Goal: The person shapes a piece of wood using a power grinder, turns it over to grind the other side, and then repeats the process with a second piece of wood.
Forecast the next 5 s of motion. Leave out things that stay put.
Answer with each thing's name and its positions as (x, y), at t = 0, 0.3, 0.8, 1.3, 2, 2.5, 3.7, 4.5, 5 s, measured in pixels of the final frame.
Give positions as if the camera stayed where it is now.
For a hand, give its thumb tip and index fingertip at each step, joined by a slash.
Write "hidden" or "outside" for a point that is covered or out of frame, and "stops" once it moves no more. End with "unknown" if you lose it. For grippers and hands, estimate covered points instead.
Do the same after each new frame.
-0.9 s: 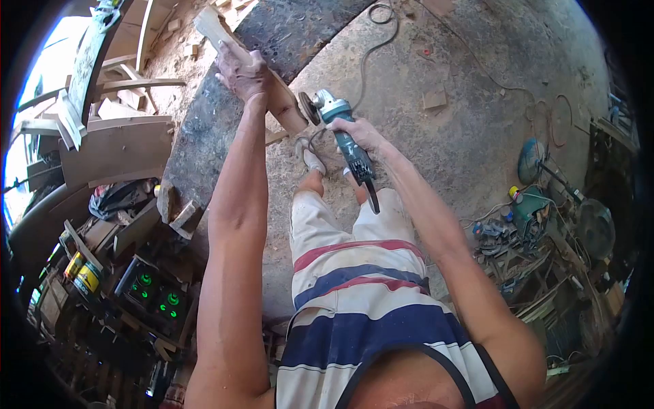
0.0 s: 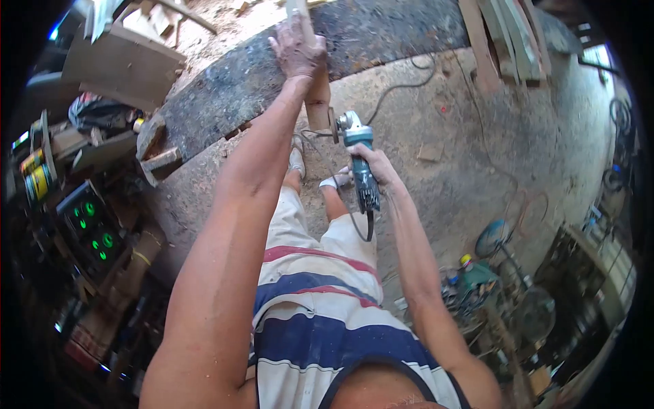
teal angle grinder: (361, 158) (360, 154) (363, 159) (362, 160) (361, 166) (359, 167) (359, 148) stops
right hand: (352, 150)/(353, 162) (352, 147)/(353, 160) (354, 151)/(355, 163) (351, 153)/(354, 164) (353, 151)/(351, 166) (350, 155)/(350, 169) (351, 139)/(349, 151) (348, 132)/(345, 145) (349, 128)/(347, 143)

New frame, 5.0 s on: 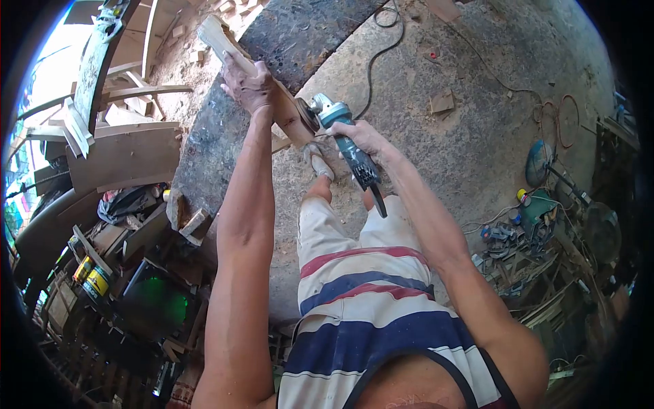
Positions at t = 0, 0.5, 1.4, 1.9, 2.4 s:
teal angle grinder: (347, 139) (348, 154) (354, 152) (349, 149) (385, 161)
left hand: (257, 62)/(224, 54) (258, 61)/(223, 55) (258, 61)/(225, 54) (258, 60)/(224, 54) (232, 64)/(218, 66)
right hand: (330, 129)/(337, 143) (333, 151)/(343, 158) (342, 149)/(351, 157) (336, 144)/(344, 154) (371, 153)/(374, 163)

